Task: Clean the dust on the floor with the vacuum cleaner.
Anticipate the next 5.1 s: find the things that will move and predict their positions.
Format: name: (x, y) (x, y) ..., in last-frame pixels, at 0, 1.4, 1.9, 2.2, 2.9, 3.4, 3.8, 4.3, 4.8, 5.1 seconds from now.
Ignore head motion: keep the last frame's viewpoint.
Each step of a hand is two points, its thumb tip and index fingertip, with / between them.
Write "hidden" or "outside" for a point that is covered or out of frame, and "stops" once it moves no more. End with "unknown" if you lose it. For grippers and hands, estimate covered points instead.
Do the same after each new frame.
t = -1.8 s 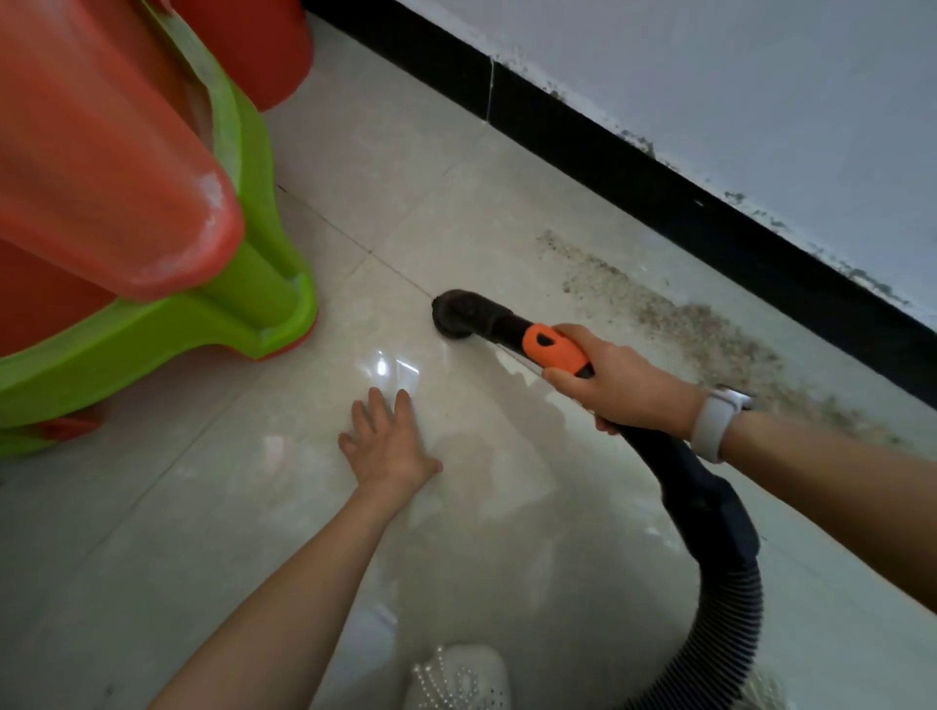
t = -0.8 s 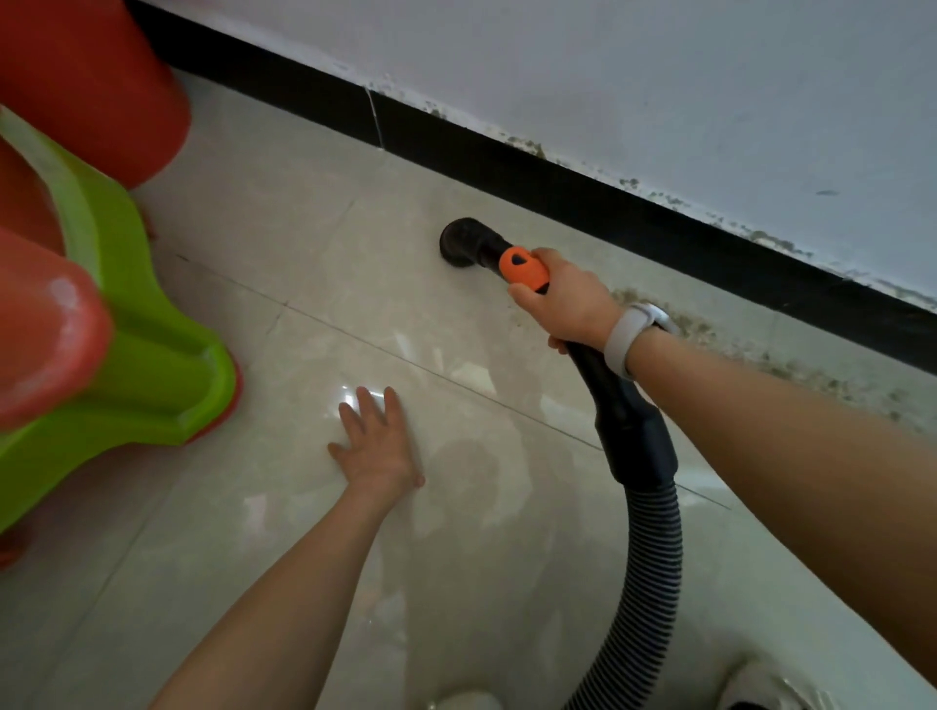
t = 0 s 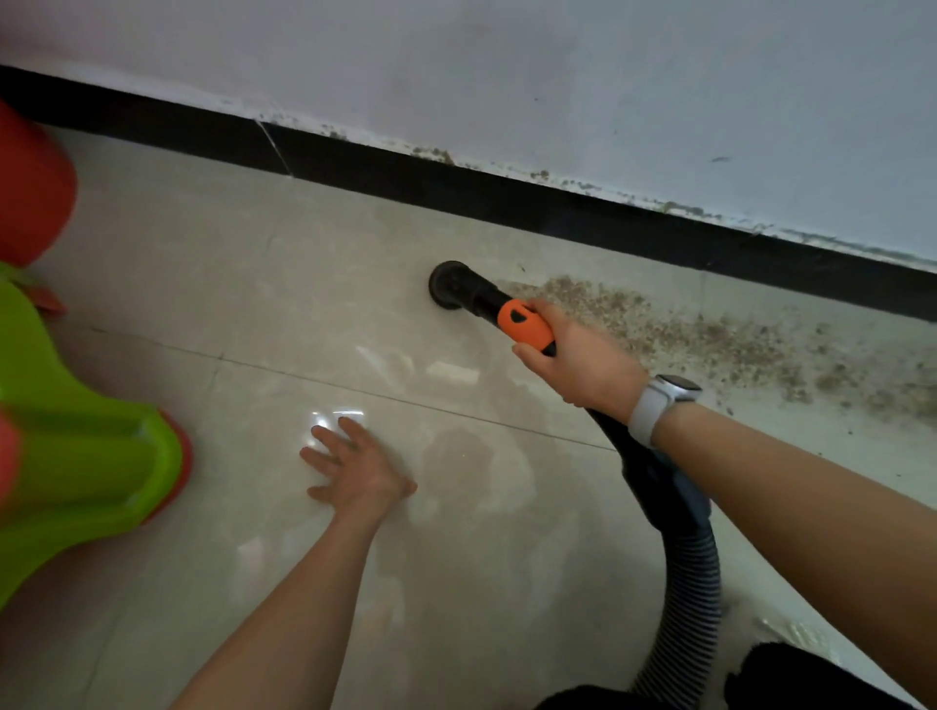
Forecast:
black vacuum hose wand with orange collar and round brush nozzle: (600, 403) (673, 531) (606, 548) (657, 574) (752, 598) (595, 477) (593, 449) (493, 452) (476, 457) (444, 459)
left hand: (413, 482)/(338, 419) (372, 543)/(336, 507) (309, 559)/(297, 534) (338, 554)/(317, 523) (483, 502)/(460, 468) (556, 498)/(569, 502) (592, 488)/(599, 502) (530, 510)/(526, 503) (516, 520)/(519, 520) (483, 502)/(497, 519)
right hand: (516, 342)/(524, 298) (576, 504)/(566, 439) (500, 530)/(483, 465) (547, 552)/(527, 485) (645, 532)/(644, 463) (562, 401)/(563, 385) (575, 355)/(574, 340) (460, 364)/(466, 382) (441, 359)/(443, 378) (402, 364)/(409, 388)

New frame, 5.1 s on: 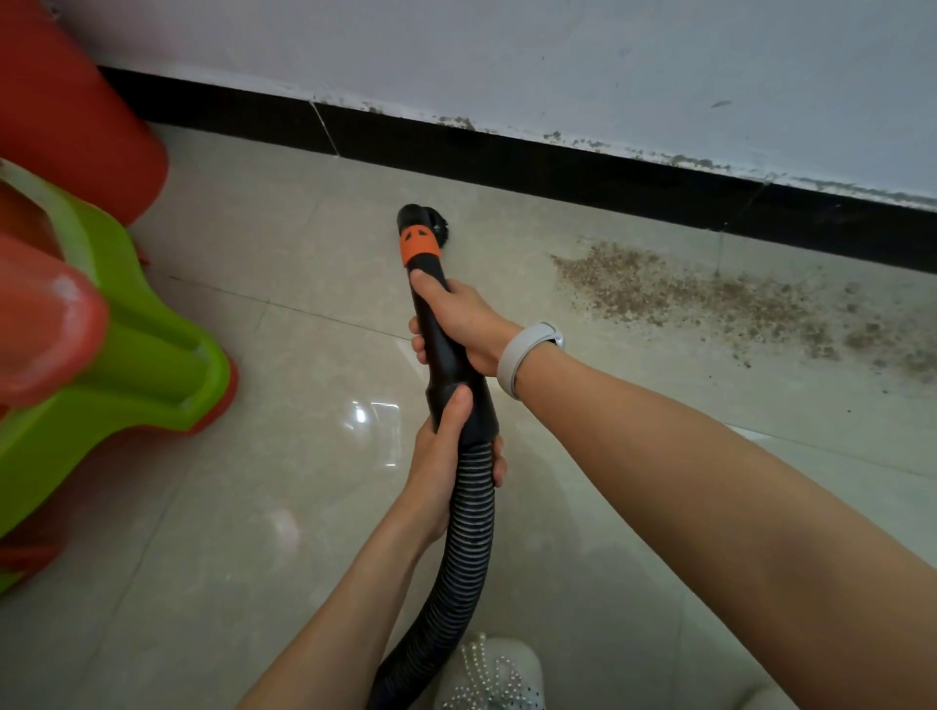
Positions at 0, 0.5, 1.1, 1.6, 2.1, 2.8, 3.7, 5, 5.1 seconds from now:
black vacuum hose wand with orange collar and round brush nozzle: (447, 359) (523, 367) (517, 320) (497, 339) (552, 351) (609, 364) (681, 373) (591, 372) (598, 373)
left hand: (476, 386)/(494, 421) (546, 403)/(533, 426) (538, 344)/(534, 350) (511, 368)/(516, 381) (573, 385)/(557, 382) (630, 396)/(615, 401) (709, 398)/(691, 414) (618, 393)/(607, 414) (624, 395)/(613, 415)
right hand: (413, 277)/(419, 299) (510, 280)/(513, 307) (505, 262)/(506, 287) (481, 240)/(486, 255) (544, 253)/(546, 265) (616, 270)/(617, 284) (701, 276)/(697, 291) (586, 280)/(585, 299) (593, 282)/(593, 300)

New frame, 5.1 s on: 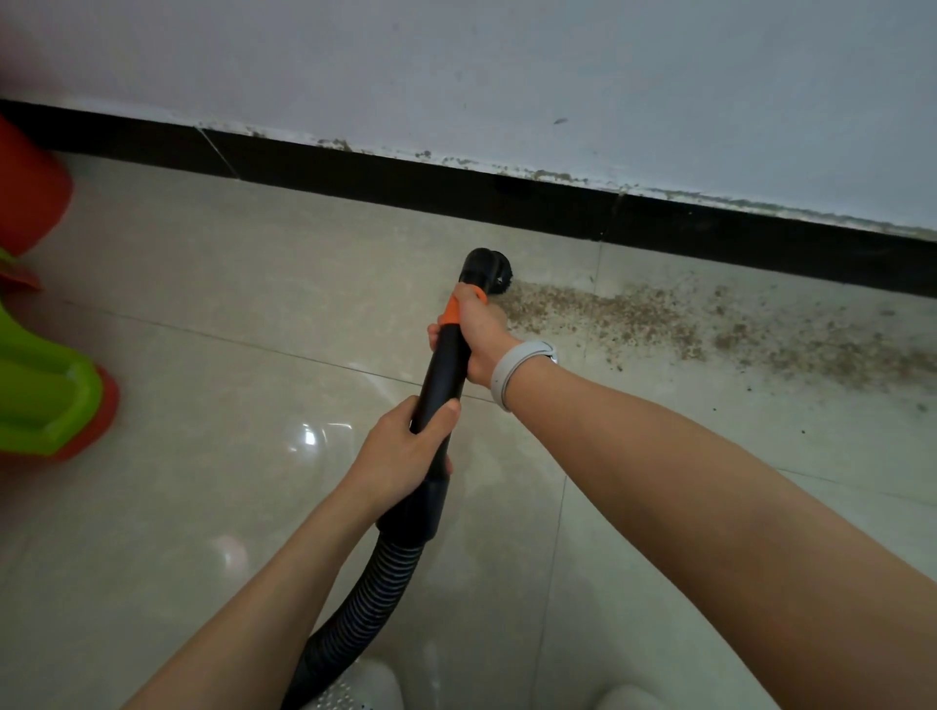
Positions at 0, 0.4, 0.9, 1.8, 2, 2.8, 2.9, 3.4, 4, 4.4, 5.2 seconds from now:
black vacuum hose wand with orange collar and round brush nozzle: (444, 381) (484, 388) (514, 400) (512, 374) (535, 412) (423, 420) (430, 423) (484, 435) (525, 432) (457, 390) (421, 435)
left hand: (453, 401)/(447, 421) (490, 416)/(480, 431) (522, 424)/(509, 445) (520, 392)/(499, 411) (539, 441)/(524, 456) (433, 436)/(436, 460) (443, 444)/(443, 468) (496, 461)/(488, 482) (537, 461)/(521, 482) (468, 407)/(462, 428) (433, 452)/(432, 475)
right hand: (447, 292)/(447, 309) (498, 303)/(497, 317) (541, 311)/(537, 326) (543, 286)/(533, 307) (555, 321)/(549, 341) (403, 322)/(406, 346) (412, 327)/(415, 352) (479, 337)/(480, 361) (543, 339)/(535, 360) (453, 294)/(452, 320) (395, 338)/(401, 360)

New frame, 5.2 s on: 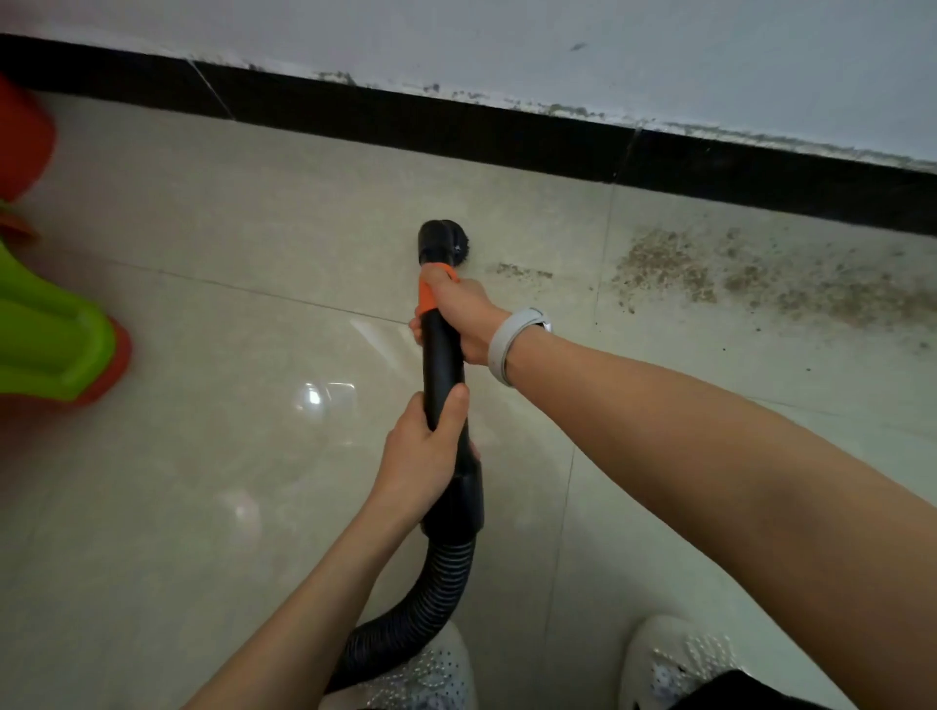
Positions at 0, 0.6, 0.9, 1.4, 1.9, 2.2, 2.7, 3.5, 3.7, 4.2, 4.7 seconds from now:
black vacuum hose wand with orange collar and round brush nozzle: (444, 370) (458, 386) (468, 423) (476, 451) (470, 435) (495, 399) (551, 431) (504, 368) (531, 383) (485, 468) (577, 491)
left hand: (459, 383)/(456, 408) (475, 400)/(469, 429) (488, 439)/(482, 464) (515, 473)/(496, 494) (498, 455)/(492, 468) (520, 419)/(511, 432) (576, 467)/(560, 472) (525, 390)/(516, 401) (552, 415)/(540, 420) (515, 492)/(507, 497) (613, 543)/(584, 536)
right hand: (415, 276)/(420, 298) (433, 288)/(437, 312) (444, 318)/(448, 342) (443, 346)/(446, 369) (434, 334)/(437, 359) (479, 299)/(479, 326) (550, 328)/(541, 357) (512, 271)/(506, 298) (536, 285)/(529, 313) (445, 362)/(450, 385) (559, 378)/(559, 402)

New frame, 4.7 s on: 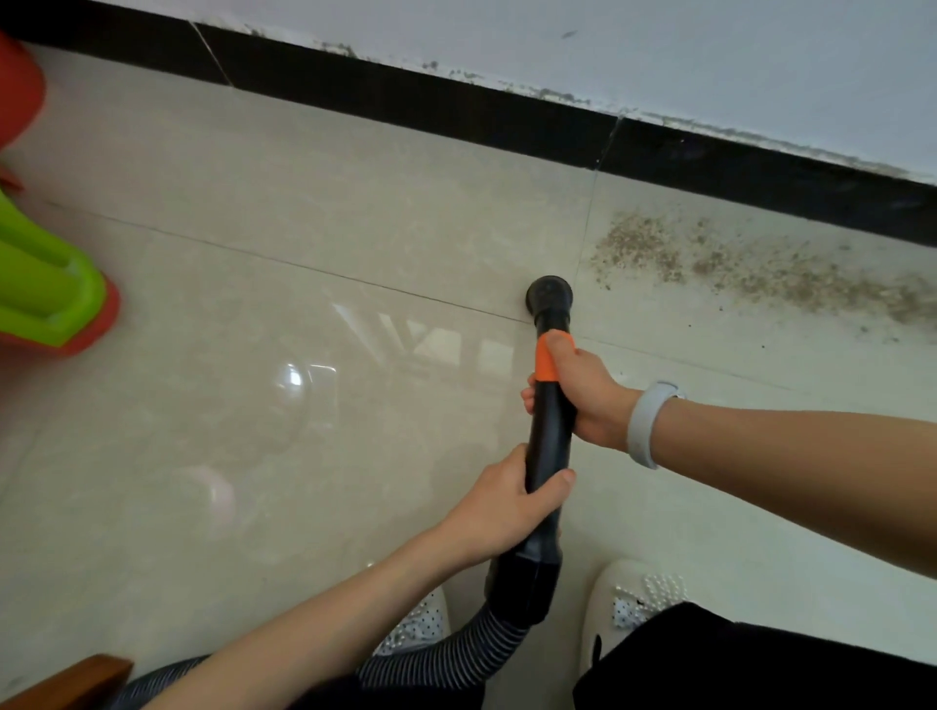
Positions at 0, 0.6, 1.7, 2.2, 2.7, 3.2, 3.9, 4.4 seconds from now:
black vacuum hose wand with orange collar and round brush nozzle: (550, 436) (541, 403) (616, 377) (670, 385) (588, 354) (642, 339) (735, 405) (694, 370)
left hand: (581, 473)/(556, 473) (559, 432)/(551, 430) (633, 409)/(619, 404) (689, 413)/(663, 419) (609, 378)/(596, 396) (671, 357)/(645, 373) (756, 431)/(722, 439) (708, 388)/(675, 401)
right hand: (538, 337)/(538, 361) (531, 306)/(528, 332) (647, 297)/(627, 316) (713, 313)/(688, 330) (597, 264)/(586, 287) (663, 253)/(644, 276) (772, 331)/(749, 347) (731, 305)/(723, 320)

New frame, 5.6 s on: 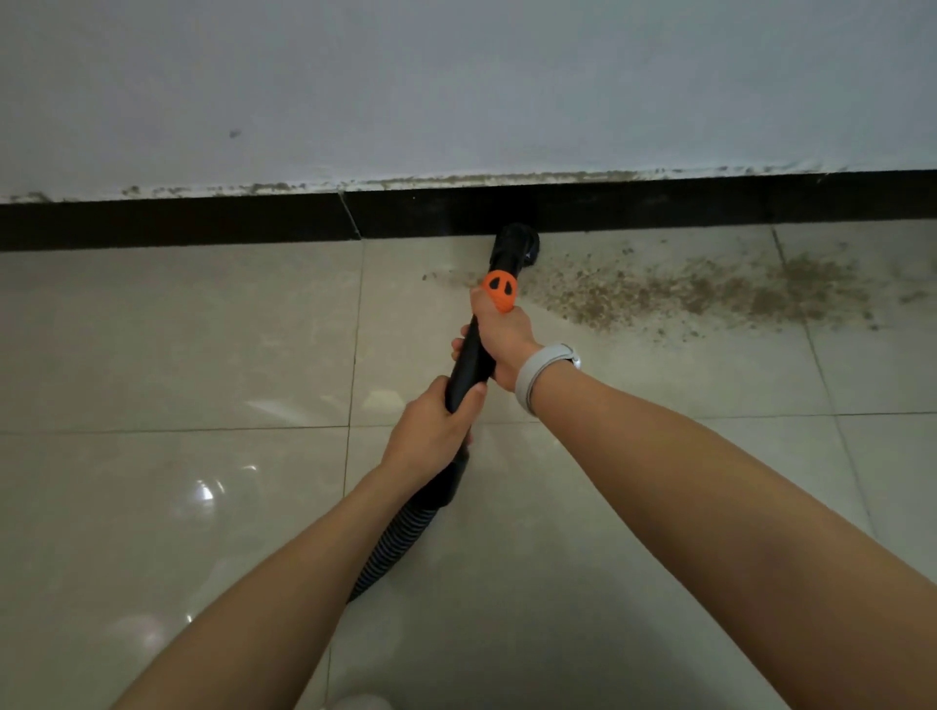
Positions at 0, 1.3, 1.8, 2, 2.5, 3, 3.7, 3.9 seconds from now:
black vacuum hose wand with orange collar and round brush nozzle: (473, 369) (475, 374) (386, 414) (395, 414) (458, 420) (501, 428) (595, 424) (617, 419)
left hand: (478, 386)/(467, 407) (494, 389)/(482, 417) (395, 415)/(401, 444) (404, 416)/(409, 444) (470, 429)/(474, 457) (511, 441)/(520, 473) (609, 432)/(615, 487) (633, 420)/(630, 477)
right hand: (466, 296)/(467, 318) (454, 290)/(457, 320) (367, 336)/(367, 365) (376, 338)/(377, 372) (434, 347)/(434, 377) (484, 348)/(480, 380) (590, 339)/(578, 364) (613, 331)/(604, 360)

